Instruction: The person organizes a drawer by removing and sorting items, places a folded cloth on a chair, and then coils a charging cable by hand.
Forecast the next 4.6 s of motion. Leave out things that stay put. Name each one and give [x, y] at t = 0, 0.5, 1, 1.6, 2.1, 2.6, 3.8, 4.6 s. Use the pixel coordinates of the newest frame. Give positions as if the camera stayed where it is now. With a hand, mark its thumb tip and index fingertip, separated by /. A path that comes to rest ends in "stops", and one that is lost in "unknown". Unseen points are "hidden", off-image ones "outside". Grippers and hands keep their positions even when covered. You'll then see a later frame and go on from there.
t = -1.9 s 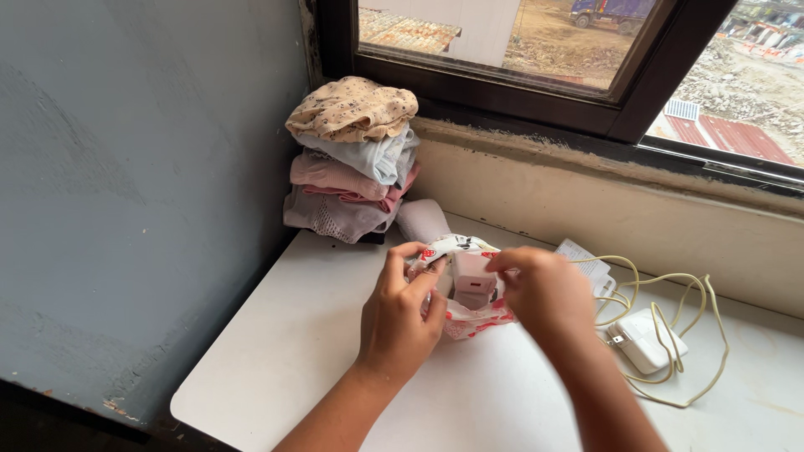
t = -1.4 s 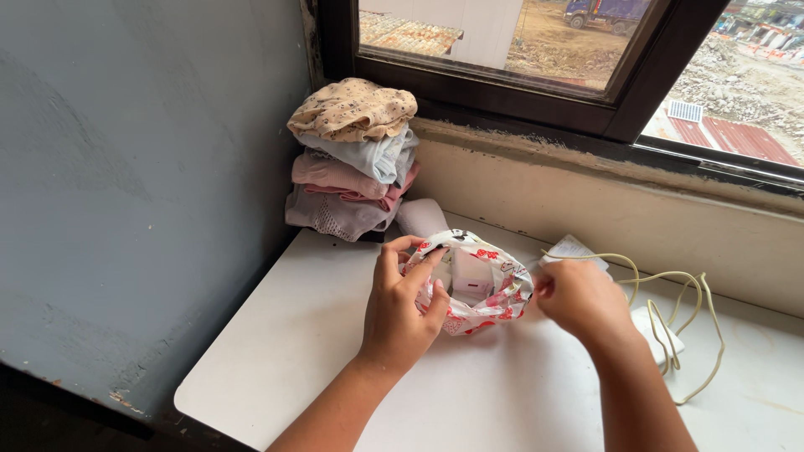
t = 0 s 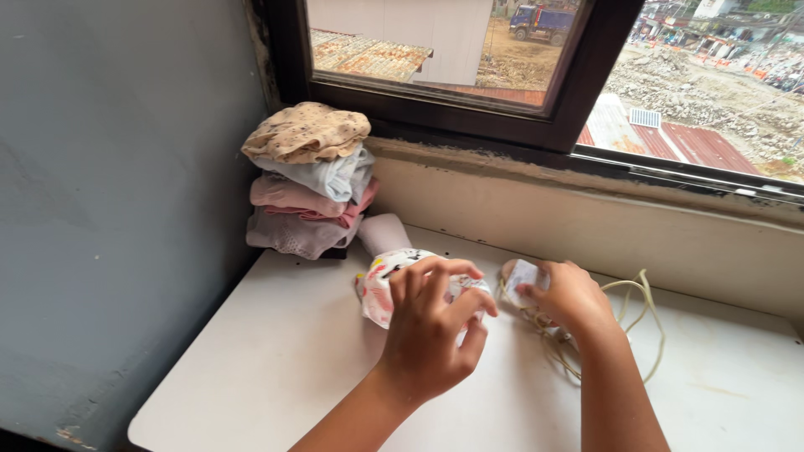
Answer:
white plastic bag with red prints: [392, 282] [392, 282] [407, 295] [418, 298] [445, 284] [465, 297] [480, 309] [462, 324]
flat white box: [524, 281] [545, 237] [427, 291] [407, 280] hidden hidden hidden hidden
left hand: [474, 320]/[486, 312] [477, 243]/[487, 221] [386, 267]/[369, 233] [379, 261]/[371, 243] [384, 243]/[373, 229] [448, 305]/[450, 292] [459, 309]/[453, 298] [444, 315]/[444, 309]
right hand: [523, 290]/[536, 265] [560, 257]/[568, 223] [439, 310]/[430, 283] [457, 276]/[463, 253] [497, 255]/[480, 256] [487, 284]/[493, 267] [515, 289]/[528, 284] [549, 250]/[534, 256]

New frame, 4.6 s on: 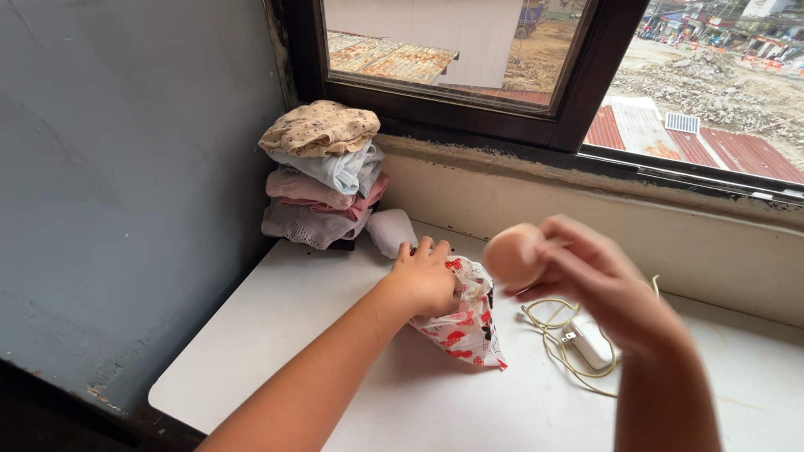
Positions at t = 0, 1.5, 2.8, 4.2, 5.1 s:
white plastic bag with red prints: [465, 320] [448, 308] [486, 326] [507, 440] [516, 371]
left hand: [447, 311]/[449, 305] [430, 305]/[446, 279] [435, 271]/[434, 256] outside [457, 369]/[459, 351]
right hand: [546, 246]/[532, 253] [465, 324]/[466, 286] [574, 281]/[565, 271] [605, 364]/[616, 340] [552, 346]/[535, 342]

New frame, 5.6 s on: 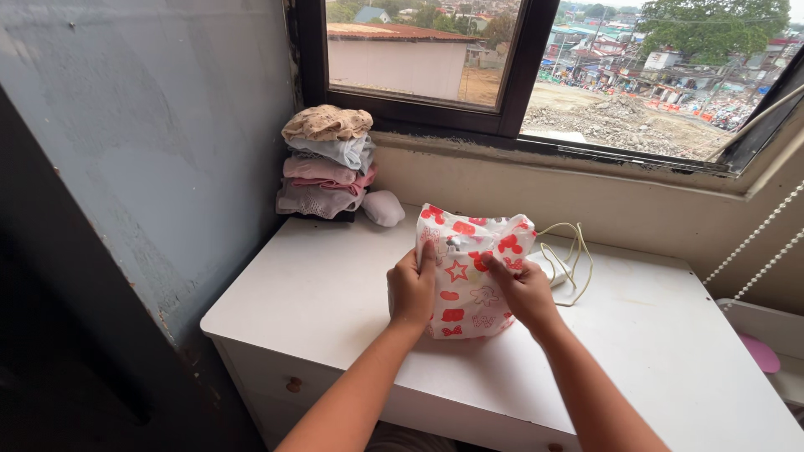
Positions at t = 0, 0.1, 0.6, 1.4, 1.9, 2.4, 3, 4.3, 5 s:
white plastic bag with red prints: [470, 276] [470, 281] [466, 302] [469, 294] [461, 306] [464, 310] [459, 304] [420, 271] [417, 245]
left hand: [430, 243]/[433, 270] [432, 249]/[433, 271] [428, 281]/[418, 283] [428, 275]/[416, 275] [422, 277]/[419, 293] [426, 287]/[412, 286] [419, 302]/[408, 290] [392, 276]/[408, 267] [420, 282]/[430, 247]
right hand: [487, 260]/[482, 269] [490, 256]/[487, 271] [490, 279]/[492, 276] [494, 306]/[499, 300] [496, 289]/[494, 288] [495, 290]/[499, 294] [482, 271]/[485, 276] [434, 296]/[424, 259] [447, 288]/[440, 252]

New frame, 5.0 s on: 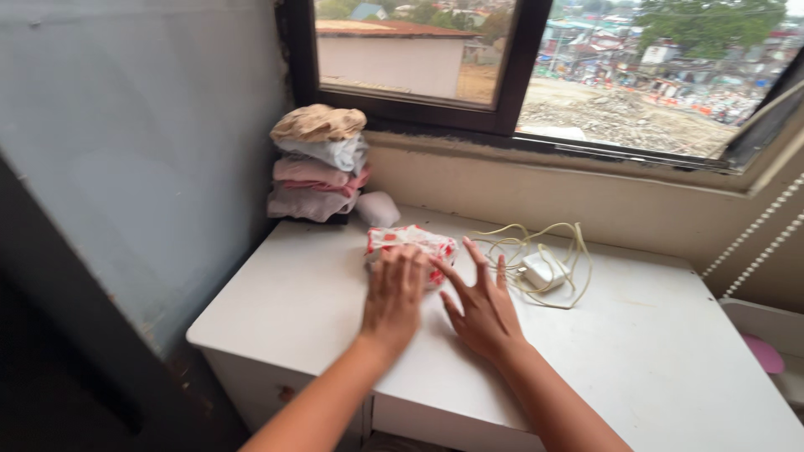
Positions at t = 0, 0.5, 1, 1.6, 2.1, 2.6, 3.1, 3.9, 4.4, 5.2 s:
white charger with yellowed cable: [544, 270] [544, 264] [546, 247] [535, 243] [589, 235] [595, 233] [550, 220] [403, 190] [503, 266] [508, 269]
left hand: [415, 289]/[425, 253] [542, 315]/[534, 259] [517, 239]/[530, 247] [479, 200]/[487, 182] [419, 175]/[423, 157] [529, 220]/[533, 193] [553, 211]/[550, 211] [400, 182]/[391, 177] [514, 264]/[496, 234] [567, 230]/[554, 234]
right hand: [443, 294]/[435, 257] [561, 272]/[568, 271] [551, 242]/[547, 240] [518, 276]/[547, 249] [578, 272]/[592, 234] [580, 254]/[603, 223] [611, 256]/[619, 229] [732, 294]/[722, 291] [608, 259]/[603, 251] [569, 249]/[575, 240]

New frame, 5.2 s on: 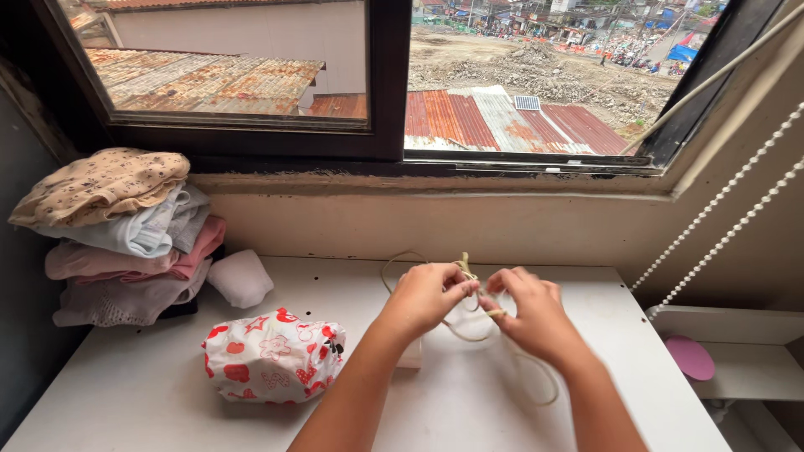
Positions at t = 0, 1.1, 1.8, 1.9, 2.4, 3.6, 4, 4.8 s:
white charger with yellowed cable: [410, 349] [391, 340] [389, 340] [391, 340] [402, 348] [389, 346] stops
left hand: [477, 287]/[463, 287] [450, 248]/[450, 249] [389, 214]/[389, 229] [405, 221]/[414, 222] [486, 276]/[467, 275] [327, 201]/[335, 217] [422, 230]/[438, 243] [406, 204]/[421, 218]
right hand: [482, 305]/[489, 289] [458, 263]/[467, 260] [554, 265]/[550, 259] [535, 268]/[527, 264] [506, 226]/[489, 219] [583, 286]/[598, 298] [532, 266]/[551, 263] [453, 305]/[462, 312]

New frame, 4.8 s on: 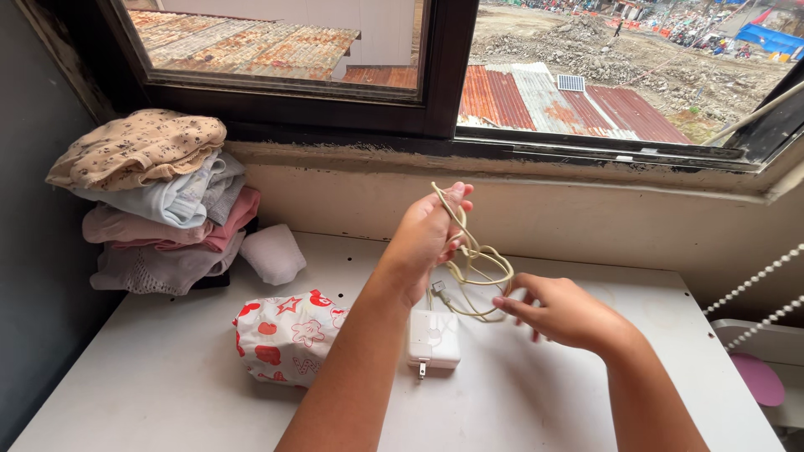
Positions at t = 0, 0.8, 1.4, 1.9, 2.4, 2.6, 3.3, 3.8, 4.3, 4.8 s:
left hand: [462, 186]/[475, 202] [458, 246]/[484, 239] [463, 204]/[500, 212] [524, 255]/[540, 242] [527, 246]/[541, 232] [525, 256]/[539, 242] [482, 253]/[519, 229] [495, 247]/[531, 209] [449, 218]/[468, 171] [365, 220]/[401, 184]
right hand: [502, 301]/[510, 308] [546, 239]/[512, 235] [539, 261]/[515, 262] [517, 265]/[500, 251] [535, 263]/[567, 201] [540, 269]/[542, 253] [691, 225]/[679, 217] [542, 283]/[541, 272] [546, 293]/[542, 300] [582, 255]/[568, 271]

